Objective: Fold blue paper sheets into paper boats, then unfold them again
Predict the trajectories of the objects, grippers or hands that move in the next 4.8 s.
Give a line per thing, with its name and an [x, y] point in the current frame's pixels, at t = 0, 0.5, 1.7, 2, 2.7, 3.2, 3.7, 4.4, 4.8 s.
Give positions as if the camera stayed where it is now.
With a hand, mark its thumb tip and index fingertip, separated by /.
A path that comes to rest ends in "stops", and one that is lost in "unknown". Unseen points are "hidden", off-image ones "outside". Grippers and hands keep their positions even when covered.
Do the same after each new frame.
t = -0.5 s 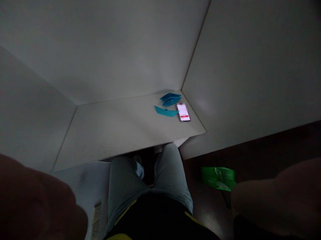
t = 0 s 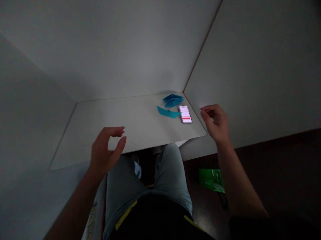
blue origami paper: [169, 113] [166, 113] [138, 113] [138, 114] [133, 111] [134, 109] [136, 108] [138, 108] [135, 108]
left hand: [122, 137]/[121, 130] [124, 139]/[116, 131] [135, 110]/[137, 105] [136, 110]/[138, 106] [132, 109]/[134, 107] [129, 109]/[129, 105] [131, 109]/[129, 104] [134, 111]/[132, 102] [133, 107]/[128, 99]
right hand: [203, 114]/[203, 114] [172, 117]/[174, 112] [136, 109]/[138, 108] [139, 105]/[141, 107] [136, 107]/[142, 103] [139, 104]/[140, 106] [137, 108]/[140, 106] [143, 109]/[141, 102] [140, 108]/[140, 105]

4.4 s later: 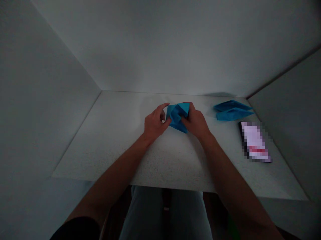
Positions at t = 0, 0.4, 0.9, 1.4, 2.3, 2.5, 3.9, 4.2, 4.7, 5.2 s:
blue origami paper: [177, 117] [173, 116] [172, 117] [172, 121] [169, 122] [171, 118] [177, 110] [177, 105] [171, 109] [171, 105]
left hand: [167, 117]/[167, 103] [168, 113]/[163, 99] [161, 113]/[164, 105] [162, 111]/[163, 111] [166, 111]/[165, 111] [165, 108]/[163, 112] [171, 116]/[163, 106] [169, 115]/[161, 105] [156, 107]/[156, 104] [171, 113]/[167, 111]
right hand: [181, 117]/[180, 106] [178, 115]/[178, 109] [178, 115]/[179, 110] [178, 120]/[174, 113] [173, 118]/[173, 118] [176, 114]/[178, 115] [189, 104]/[184, 100] [181, 107]/[184, 100] [178, 109]/[179, 113] [184, 106]/[181, 111]

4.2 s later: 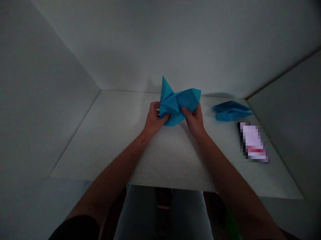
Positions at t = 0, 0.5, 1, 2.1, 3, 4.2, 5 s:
blue origami paper: [177, 105] [171, 109] [171, 105] [175, 93] [183, 105] [170, 112] [128, 131]
left hand: [169, 115]/[160, 105] [156, 106]/[156, 103] [171, 113]/[167, 111] [143, 100]/[143, 105] [167, 106]/[166, 110] [139, 105]/[138, 114] [133, 125]/[123, 121]
right hand: [181, 107]/[184, 100] [178, 109]/[179, 113] [184, 106]/[181, 111] [187, 109]/[185, 108] [187, 114]/[189, 120] [198, 118]/[196, 110] [196, 106]/[195, 106]

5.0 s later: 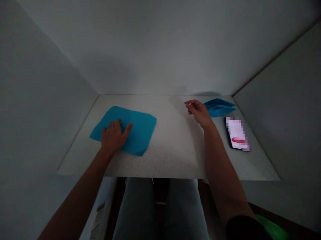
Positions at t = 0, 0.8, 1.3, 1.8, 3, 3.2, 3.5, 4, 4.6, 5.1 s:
blue origami paper: [125, 130] [100, 130] stops
blue origami paper: [221, 111] [213, 113] [162, 110] [168, 127] [166, 125] [164, 121] [168, 122] [168, 119] [166, 115] [165, 110]
left hand: [130, 125]/[121, 122] [115, 124]/[111, 121] [163, 112]/[161, 108] [164, 119]/[167, 117] [163, 116]/[165, 119] [159, 112]/[162, 115] [164, 113]/[166, 117] [159, 114]/[161, 115] [157, 113]/[159, 110] [153, 107]/[153, 108]
right hand: [185, 105]/[185, 105] [208, 112]/[208, 110] [165, 128]/[160, 125] [166, 120]/[169, 119] [167, 118]/[171, 109] [166, 124]/[167, 115] [169, 117]/[174, 116] [181, 109]/[184, 113] [170, 113]/[176, 115] [178, 108]/[183, 108]

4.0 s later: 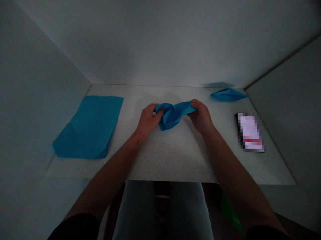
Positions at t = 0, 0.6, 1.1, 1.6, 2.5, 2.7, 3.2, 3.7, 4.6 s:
blue origami paper: [173, 114] [171, 110] [170, 104] [180, 109] [183, 111] [182, 113] [190, 112] [188, 109] [186, 107]
left hand: [162, 108]/[164, 109] [160, 107]/[162, 103] [156, 100]/[155, 102] [167, 113]/[167, 105] [168, 117]/[169, 107] [169, 118]/[168, 105] [168, 113]/[170, 104] [166, 108]/[165, 102] [165, 112]/[165, 112]
right hand: [189, 102]/[192, 108] [175, 107]/[181, 109] [184, 102]/[189, 102] [178, 109]/[185, 100] [175, 114]/[181, 102] [175, 112]/[179, 103] [186, 105]/[180, 104] [182, 106]/[180, 109] [181, 106]/[184, 110]

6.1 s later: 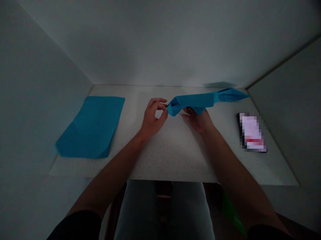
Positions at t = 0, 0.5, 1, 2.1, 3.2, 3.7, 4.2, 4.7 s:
blue origami paper: [191, 103] [185, 105] [186, 99] [173, 99] [180, 111] [187, 119] [180, 104] [93, 102]
left hand: [166, 110]/[164, 112] [167, 113]/[166, 113] [168, 113]/[167, 114] [141, 96]/[143, 101] [164, 101]/[158, 100] [169, 107]/[169, 105] [156, 97]/[156, 100] [73, 129]/[69, 129]
right hand: [188, 101]/[188, 105] [177, 110]/[185, 107] [183, 104]/[190, 106] [182, 109]/[184, 104] [192, 100]/[191, 101] [201, 101]/[192, 97] unknown

